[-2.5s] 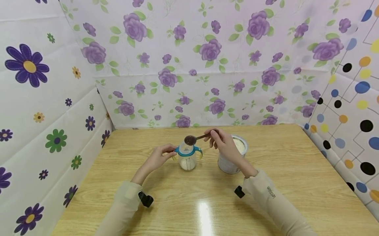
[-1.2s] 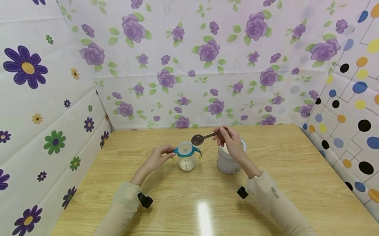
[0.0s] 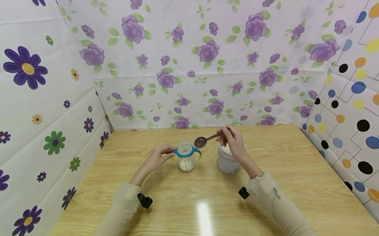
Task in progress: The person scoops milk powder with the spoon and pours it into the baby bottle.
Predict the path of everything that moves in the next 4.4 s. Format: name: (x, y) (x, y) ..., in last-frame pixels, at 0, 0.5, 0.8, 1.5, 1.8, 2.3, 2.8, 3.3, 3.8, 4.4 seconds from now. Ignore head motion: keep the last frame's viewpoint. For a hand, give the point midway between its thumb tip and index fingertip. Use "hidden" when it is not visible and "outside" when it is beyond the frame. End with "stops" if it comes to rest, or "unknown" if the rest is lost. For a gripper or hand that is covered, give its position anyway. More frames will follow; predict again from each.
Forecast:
brown long-handled spoon: (211, 137) (212, 138) (213, 138) (216, 139) (217, 139) (219, 139) (220, 139) (222, 139) (226, 138) (235, 136)
right hand: (217, 130) (218, 130) (220, 131) (223, 130) (223, 130) (225, 130) (225, 130) (228, 130) (232, 129) (240, 126)

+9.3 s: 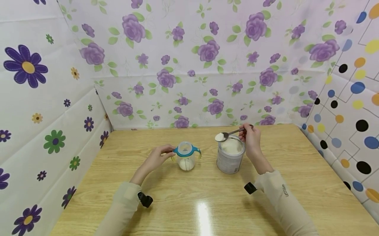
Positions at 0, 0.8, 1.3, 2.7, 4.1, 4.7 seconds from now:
brown long-handled spoon: (233, 132) (229, 133) (227, 133) (216, 133) (206, 135) (200, 137)
right hand: (239, 125) (235, 126) (232, 126) (222, 127) (211, 130) (204, 132)

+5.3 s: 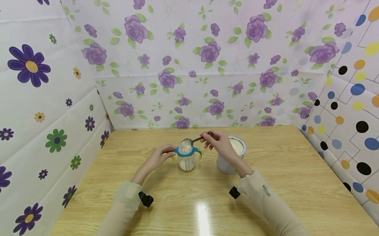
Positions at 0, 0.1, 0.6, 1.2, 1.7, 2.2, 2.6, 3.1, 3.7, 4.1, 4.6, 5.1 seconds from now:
brown long-handled spoon: (197, 139) (197, 139) (195, 141) (196, 140) (198, 138) (199, 138) (204, 136) (207, 136) (211, 136) (214, 135) (217, 135) (222, 135)
right hand: (200, 135) (199, 135) (198, 138) (200, 137) (201, 134) (203, 133) (208, 131) (212, 130) (216, 129) (219, 128) (222, 128) (226, 127)

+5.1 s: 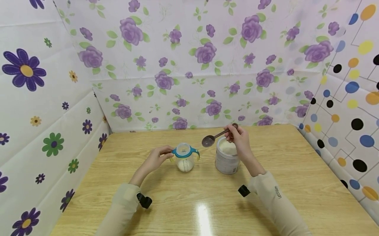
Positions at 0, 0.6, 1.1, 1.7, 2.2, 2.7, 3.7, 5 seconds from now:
brown long-handled spoon: (219, 135) (224, 134) (226, 135) (231, 134) (234, 134) (235, 134) (227, 140) (236, 135)
right hand: (223, 127) (228, 126) (231, 126) (235, 125) (237, 125) (235, 126) (226, 133) (240, 128)

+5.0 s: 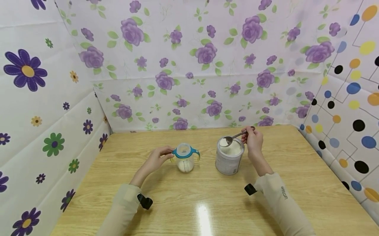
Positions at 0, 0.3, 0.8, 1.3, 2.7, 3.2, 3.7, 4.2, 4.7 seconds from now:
brown long-handled spoon: (237, 136) (237, 135) (234, 133) (232, 133) (225, 133) (221, 133) (219, 133) (215, 134) (212, 135)
right hand: (241, 128) (241, 127) (239, 126) (237, 125) (230, 126) (226, 127) (223, 128) (220, 128) (217, 129)

